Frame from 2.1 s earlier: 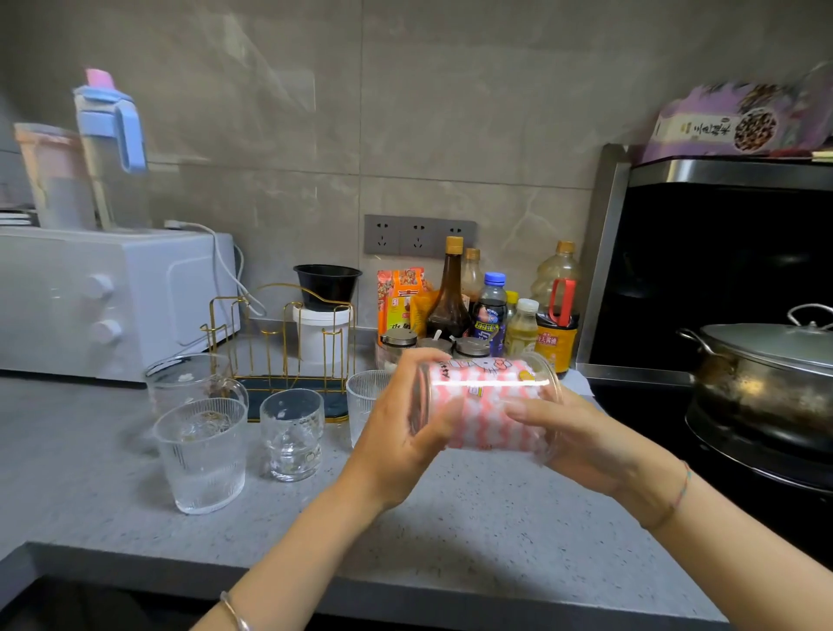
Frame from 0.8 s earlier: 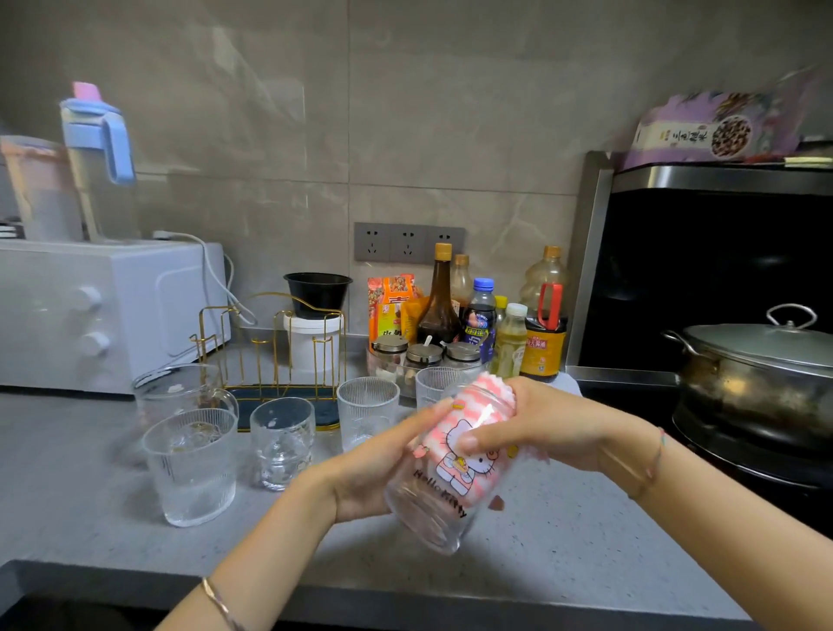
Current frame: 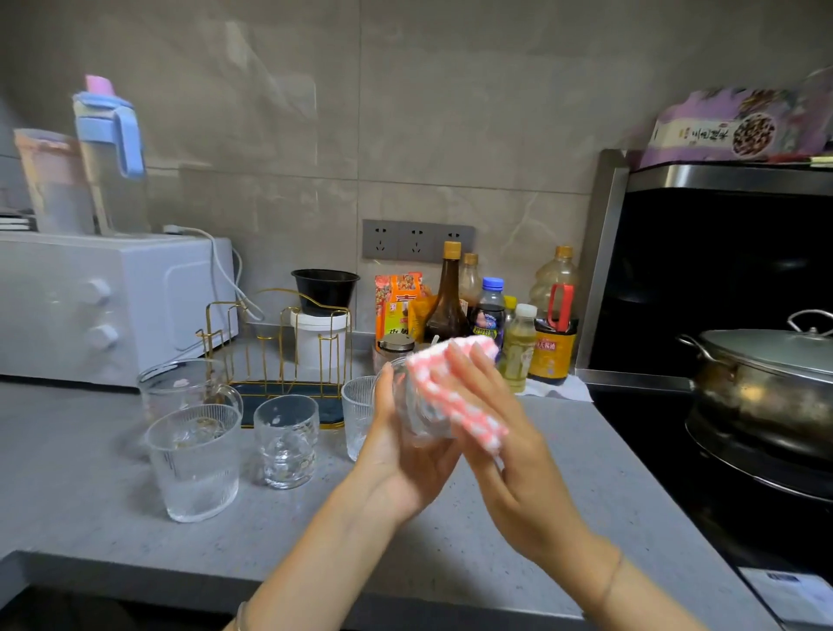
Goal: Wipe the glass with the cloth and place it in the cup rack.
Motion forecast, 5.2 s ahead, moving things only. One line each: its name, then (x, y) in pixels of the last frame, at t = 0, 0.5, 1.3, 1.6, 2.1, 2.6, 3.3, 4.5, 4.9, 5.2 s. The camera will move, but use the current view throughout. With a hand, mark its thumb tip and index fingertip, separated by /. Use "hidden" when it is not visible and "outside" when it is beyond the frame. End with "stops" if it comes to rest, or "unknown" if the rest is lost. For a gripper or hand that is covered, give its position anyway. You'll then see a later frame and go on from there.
Hello Kitty printed glass: (427, 397) (417, 393) (417, 387) (430, 400) (452, 443) (459, 461) (472, 422) (467, 390) (467, 390) (457, 385)
pink and white striped cloth: (458, 388) (460, 386) (462, 398) (514, 394) (479, 380) (489, 397) (511, 377) (528, 358) (497, 346) (497, 340)
left hand: (404, 356)/(458, 387) (406, 353)/(462, 388) (413, 371)/(460, 383) (405, 361)/(451, 388) (455, 402)/(461, 407) (455, 402)/(492, 425) (487, 457)/(506, 425) (461, 383)/(503, 389) (512, 436)/(449, 330) (461, 386)/(499, 376)
right hand: (457, 412)/(435, 362) (455, 410)/(449, 352) (457, 424)/(444, 366) (520, 373)/(486, 358) (471, 375)/(441, 365) (459, 377)/(466, 420) (492, 341)/(487, 387) (512, 313)/(490, 352) (473, 317)/(468, 352) (474, 295)/(478, 347)

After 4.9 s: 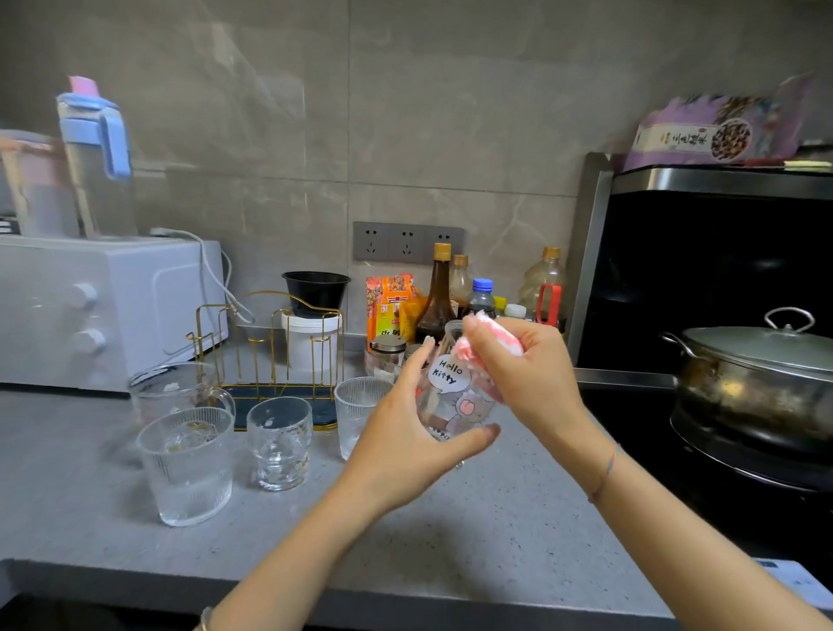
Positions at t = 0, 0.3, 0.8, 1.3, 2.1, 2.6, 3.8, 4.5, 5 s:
Hello Kitty printed glass: (458, 388) (450, 382) (468, 384) (445, 374) (457, 380) (463, 373) (459, 389) (438, 398) (425, 427)
pink and white striped cloth: (487, 345) (487, 339) (491, 337) (489, 340) (493, 334) (513, 331) (494, 340) (487, 367) (487, 488)
left hand: (502, 432)/(440, 330) (453, 383)/(489, 373) (505, 416)/(451, 330) (431, 353)/(494, 377) (480, 393)/(474, 357) (452, 350)/(462, 343) (513, 411)/(454, 321) (425, 376)/(482, 395) (414, 397)/(443, 409)
right hand: (464, 317)/(459, 351) (465, 295)/(469, 346) (474, 309)/(482, 355) (482, 292)/(479, 347) (476, 297)/(471, 337) (496, 293)/(484, 336) (471, 313)/(470, 351) (497, 322)/(460, 354) (490, 464)/(480, 468)

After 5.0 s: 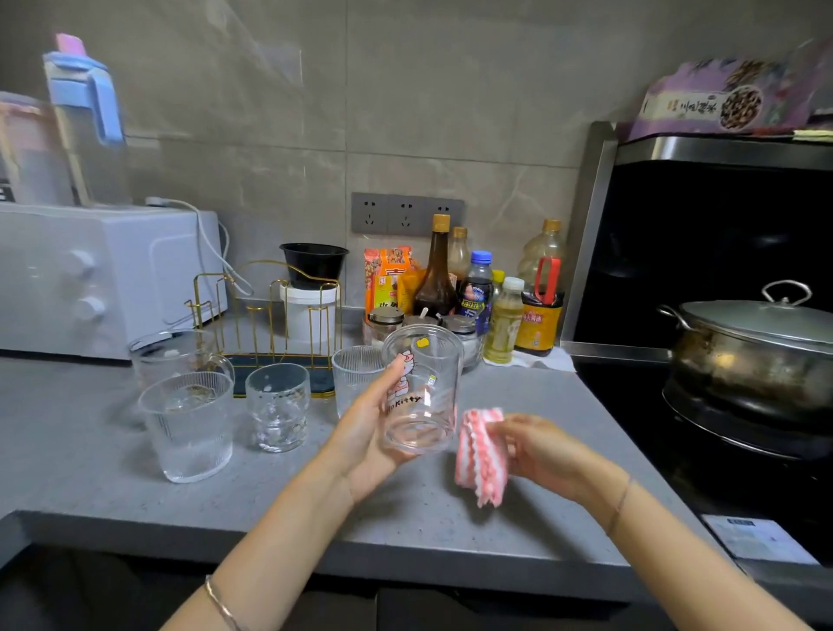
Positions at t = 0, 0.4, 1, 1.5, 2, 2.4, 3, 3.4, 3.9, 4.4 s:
Hello Kitty printed glass: (420, 389) (420, 395) (378, 355) (329, 285) (315, 287) (313, 326) (318, 339) stops
ribbed clear glass: (359, 381) (359, 381) (359, 381) (359, 381) (359, 381) (359, 381) (359, 381) (359, 381) (359, 381) (383, 378)
left hand: (411, 363)/(439, 376) (421, 376)/(431, 377) (388, 345)/(379, 338) (290, 289)/(309, 303) (269, 331)/(279, 337) (266, 339)/(279, 345) (271, 338)/(280, 351) (275, 339)/(281, 349) (318, 346)/(307, 319) (403, 400)/(347, 323)
right hand: (485, 431)/(475, 435) (484, 455)/(476, 442) (404, 378)/(418, 367) (351, 277)/(373, 275) (308, 271)/(324, 236) (300, 310)/(314, 284) (301, 318)/(313, 294) (310, 313)/(324, 285) (340, 383)/(364, 326) (366, 357)/(383, 304)

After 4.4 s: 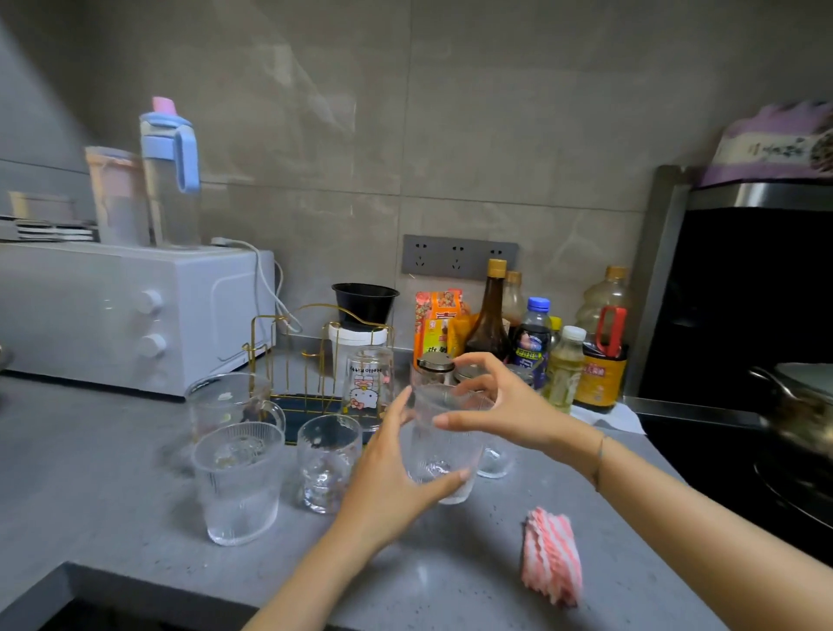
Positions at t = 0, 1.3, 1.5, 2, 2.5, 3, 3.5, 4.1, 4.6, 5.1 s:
pink and white striped cloth: (552, 556) (571, 534) (579, 485) (546, 455) (531, 511) (543, 457) (549, 452) (520, 498) (549, 443) (527, 499)
ribbed clear glass: (449, 442) (478, 502) (493, 507) (504, 478) (498, 444) (502, 456) (507, 457) (500, 449) (511, 468) (500, 435)
left hand: (474, 471)/(411, 378) (504, 496)/(477, 480) (513, 483)/(502, 485) (507, 449)/(536, 447) (486, 413)/(509, 419) (488, 419)/(513, 407) (491, 419)/(540, 422) (490, 415)/(558, 441) (505, 424)/(552, 429) (475, 402)/(551, 438)
right hand: (434, 419)/(449, 358) (582, 495)/(578, 505) (597, 450)/(578, 453) (530, 442)/(548, 380) (531, 500)/(510, 432) (537, 443)/(520, 380) (538, 439)/(521, 378) (514, 482)/(499, 409) (546, 429)/(539, 370) (518, 501)/(499, 440)

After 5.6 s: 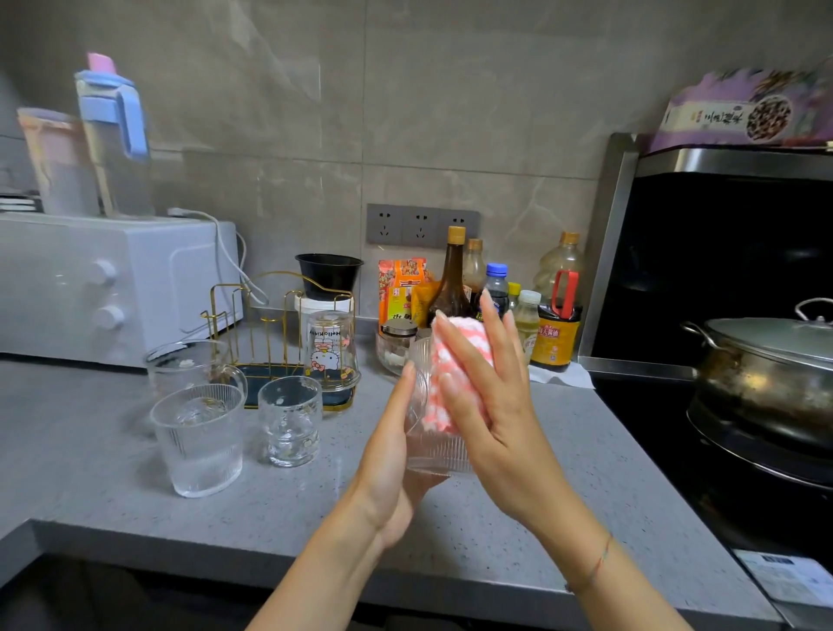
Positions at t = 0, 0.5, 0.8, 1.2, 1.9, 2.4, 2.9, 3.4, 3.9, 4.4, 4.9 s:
pink and white striped cloth: (456, 375) (429, 444) (460, 364) (424, 457) (452, 387) (432, 431) (448, 384) (429, 439) (452, 392) (442, 430) (457, 390)
ribbed clear glass: (441, 405) (438, 388) (445, 409) (427, 389) (438, 407) (436, 390) (435, 408) (435, 393) (436, 410) (441, 394) (437, 405)
left hand: (416, 363)/(465, 362) (406, 349)/(492, 395) (413, 363)/(464, 367) (399, 345)/(485, 390) (421, 359)/(466, 362) (411, 350)/(483, 374) (416, 360)/(460, 363) (409, 351)/(483, 379) (426, 359)/(471, 368) (411, 354)/(487, 381) (420, 359)/(467, 364)
right hand: (448, 371)/(433, 313) (413, 442)/(395, 379) (454, 355)/(442, 298) (409, 458)/(392, 386) (450, 387)/(440, 321) (425, 424)/(418, 352) (445, 379)/(436, 315) (418, 434)/(416, 356) (449, 391)/(445, 319) (439, 419)/(432, 347) (458, 391)/(461, 320)

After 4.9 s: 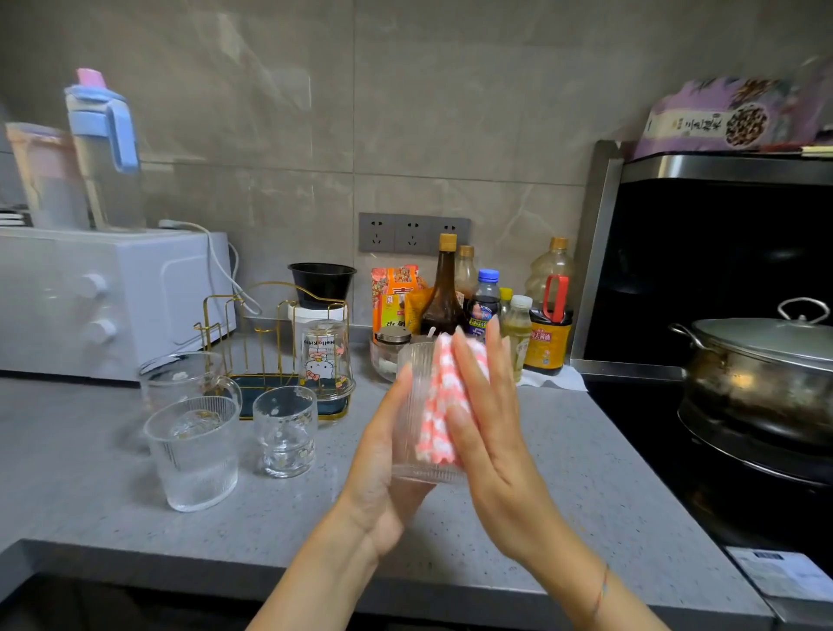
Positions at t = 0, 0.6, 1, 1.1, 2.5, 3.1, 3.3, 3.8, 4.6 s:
pink and white striped cloth: (452, 397) (435, 428) (443, 395) (435, 426) (445, 439) (440, 444) (435, 470) (457, 384) (459, 392)
ribbed clear glass: (432, 412) (436, 405) (434, 410) (432, 404) (445, 403) (433, 402) (439, 398) (442, 413) (448, 425)
left hand: (415, 367)/(461, 371) (405, 364)/(468, 378) (411, 361)/(467, 362) (401, 357)/(472, 368) (412, 362)/(484, 384) (397, 354)/(478, 378) (389, 351)/(489, 391) (429, 369)/(474, 371) (452, 397)/(495, 398)
right hand: (453, 398)/(454, 328) (429, 420)/(424, 348) (439, 390)/(432, 321) (430, 416)/(417, 349) (441, 431)/(429, 359) (435, 438)/(418, 373) (418, 470)/(405, 401) (455, 378)/(452, 308) (461, 381)/(461, 315)

